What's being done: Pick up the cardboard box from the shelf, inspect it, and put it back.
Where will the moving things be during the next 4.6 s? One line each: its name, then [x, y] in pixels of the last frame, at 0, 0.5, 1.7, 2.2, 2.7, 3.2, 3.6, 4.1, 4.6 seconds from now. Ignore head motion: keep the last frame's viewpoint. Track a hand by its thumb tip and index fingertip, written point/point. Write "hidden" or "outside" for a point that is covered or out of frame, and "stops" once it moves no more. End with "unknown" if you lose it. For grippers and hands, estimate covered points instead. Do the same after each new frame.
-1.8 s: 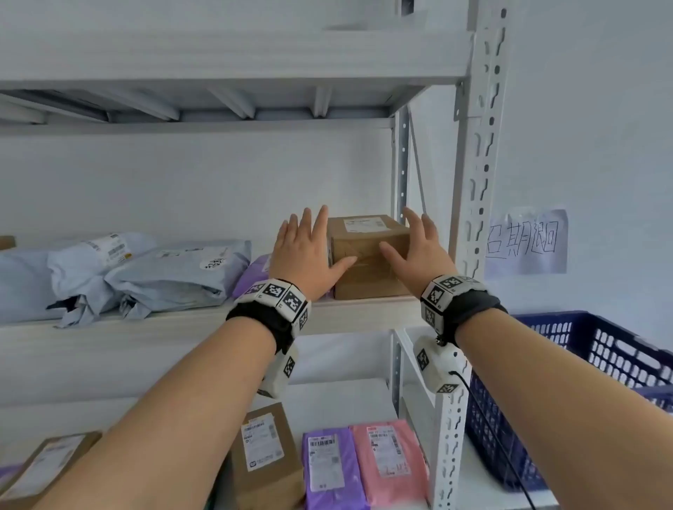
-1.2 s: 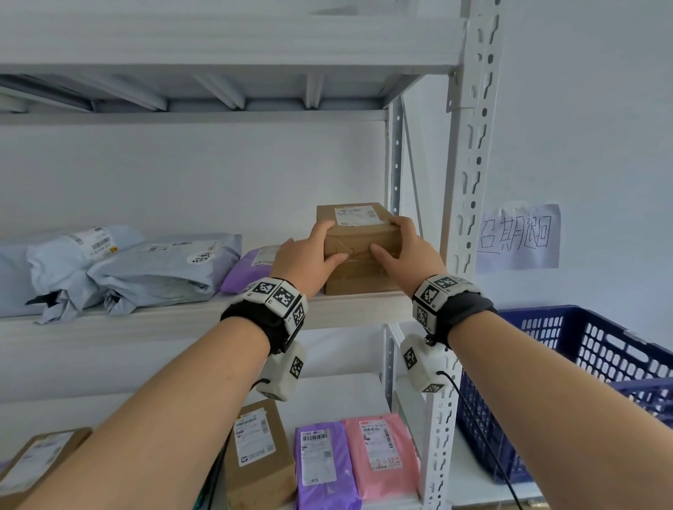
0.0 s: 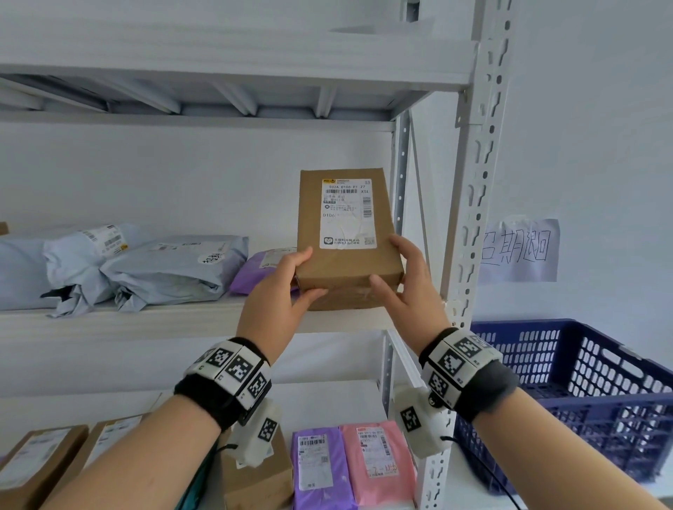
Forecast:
cardboard box: [347, 238] [348, 226] [352, 244] [357, 245] [351, 243] [375, 210] [374, 214] [348, 223] [347, 233]
left hand: [325, 291]/[308, 249] [308, 265]/[312, 266] [321, 291]/[301, 239] [311, 310]/[301, 272] [305, 307]/[298, 272] [329, 261]/[316, 215] [349, 302]/[327, 217] [309, 249]/[309, 226] [310, 248]/[317, 232]
right hand: [371, 274]/[391, 236] [377, 265]/[395, 235] [380, 305]/[405, 256] [387, 306]/[401, 269] [384, 302]/[397, 266] [410, 242]/[426, 224] [422, 218]/[427, 222] [379, 262]/[397, 215] [390, 270]/[395, 219]

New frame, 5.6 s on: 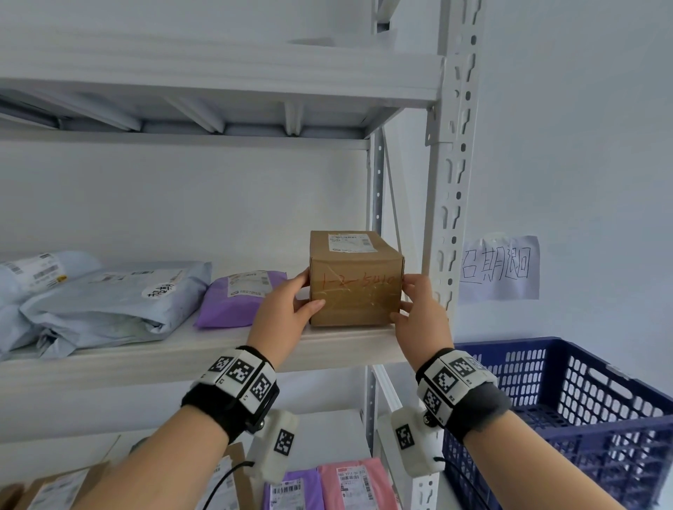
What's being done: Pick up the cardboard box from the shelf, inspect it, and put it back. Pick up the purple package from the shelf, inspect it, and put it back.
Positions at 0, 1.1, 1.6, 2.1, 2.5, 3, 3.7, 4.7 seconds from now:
purple package: [240, 298] [240, 298] [240, 298] [247, 296] [248, 296] [248, 301] [256, 306] [243, 317]
left hand: [322, 298]/[321, 269] [297, 291]/[281, 257] [240, 304]/[220, 271] [237, 322]/[232, 288] [236, 319]/[236, 290] [231, 342]/[234, 332] [229, 360]/[224, 353] [195, 328]/[196, 314]
right hand: [405, 316]/[396, 280] [386, 304]/[396, 258] [298, 307]/[301, 259] [258, 318]/[260, 281] [257, 321]/[264, 299] [264, 316]/[269, 313] [268, 339]/[294, 288] [267, 349]/[282, 299]

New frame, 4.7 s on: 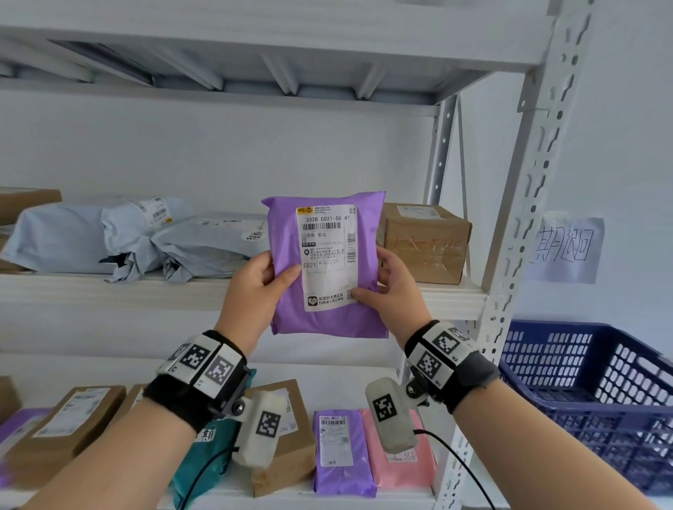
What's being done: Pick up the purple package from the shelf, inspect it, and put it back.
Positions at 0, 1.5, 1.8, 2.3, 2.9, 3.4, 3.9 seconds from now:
purple package: [327, 264] [330, 269] [336, 268] [339, 256] [335, 249] [336, 236] [342, 258]
left hand: [297, 266]/[298, 255] [300, 260]/[286, 243] [308, 265]/[291, 242] [330, 317]/[304, 233] [314, 291]/[325, 254] [319, 264]/[328, 235] [327, 270]/[336, 247]
right hand: [351, 292]/[365, 251] [340, 294]/[357, 260] [349, 291]/[368, 258] [349, 270]/[370, 240] [336, 256]/[356, 237] [392, 226]/[394, 199] [415, 231]/[406, 210]

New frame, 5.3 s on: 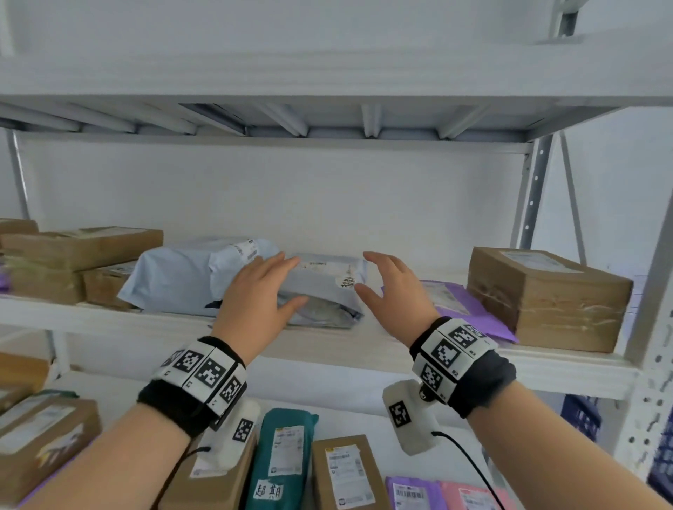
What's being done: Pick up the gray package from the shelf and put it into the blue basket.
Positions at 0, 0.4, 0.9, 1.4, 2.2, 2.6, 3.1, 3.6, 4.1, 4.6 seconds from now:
gray package with handwritten sticker: [321, 289] [307, 286] [307, 286] [316, 262] [313, 240] [299, 256] [302, 283] [309, 291] [340, 264] [334, 261]
left hand: [303, 298]/[295, 260] [300, 296]/[287, 249] [299, 303]/[294, 270] [299, 295]/[294, 261] [293, 272]/[290, 241] [267, 272]/[267, 248] [249, 291]/[253, 262] [249, 299]/[254, 254] [253, 270]/[246, 249] [272, 282]/[279, 273]
right hand: [356, 285]/[363, 252] [315, 298]/[358, 259] [325, 309]/[358, 273] [333, 298]/[376, 254] [319, 284]/[361, 240] [349, 264]/[354, 260] [385, 261]/[361, 282] [381, 272]/[363, 288] [390, 280]/[374, 276] [385, 295]/[368, 283]

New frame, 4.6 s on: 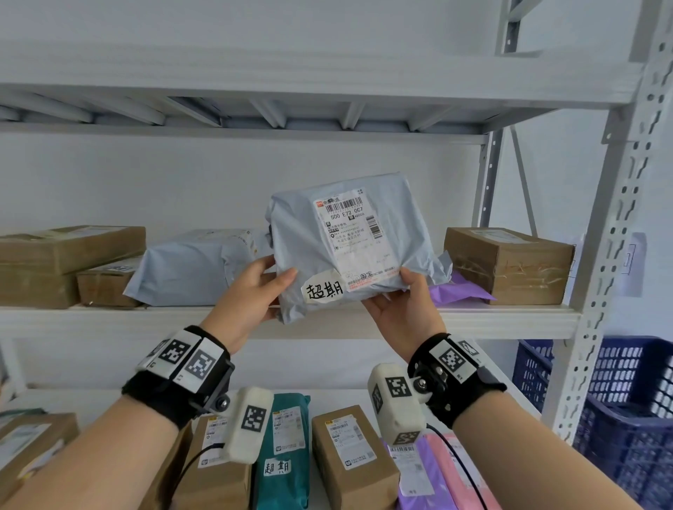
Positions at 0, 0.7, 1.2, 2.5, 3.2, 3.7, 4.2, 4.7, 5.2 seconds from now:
gray package with handwritten sticker: [352, 244] [343, 238] [343, 242] [574, 362] outside outside outside outside outside
left hand: [296, 267]/[294, 259] [278, 257]/[288, 248] [281, 268]/[287, 252] [510, 329]/[489, 296] outside outside outside outside outside/[670, 329]
right hand: [393, 271]/[374, 263] [382, 290]/[375, 276] [388, 286]/[386, 273] [636, 321]/[640, 318] outside outside outside outside outside

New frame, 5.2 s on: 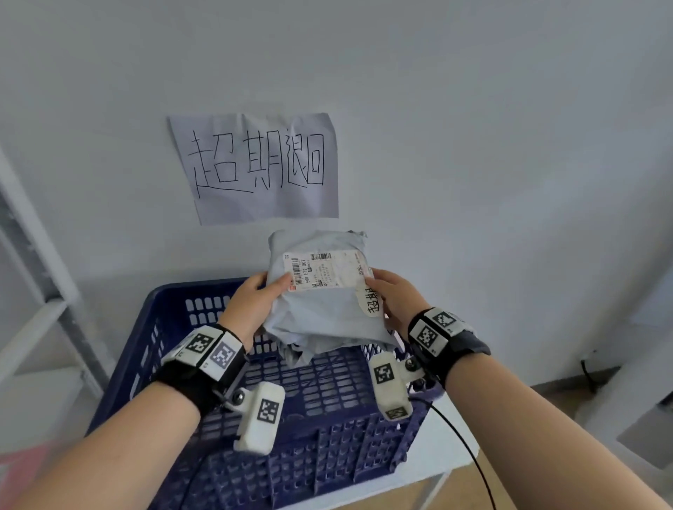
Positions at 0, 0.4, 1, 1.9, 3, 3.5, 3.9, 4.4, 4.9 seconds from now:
gray package with handwritten sticker: [322, 292] [318, 321] [325, 354] [334, 370] [328, 366] [328, 366] [328, 366] hidden hidden
left hand: [290, 273]/[291, 276] [294, 303]/[289, 312] [305, 342]/[307, 353] [317, 364]/[316, 370] [311, 323]/[297, 321] [308, 283]/[293, 264] [266, 313]/[242, 275] outside unknown
right hand: [368, 282]/[357, 276] [350, 313]/[342, 315] [355, 338]/[352, 338] [355, 359]/[361, 362] [331, 329]/[336, 316] [307, 292]/[316, 271] [292, 299]/[299, 265] [2, 411]/[28, 313] unknown

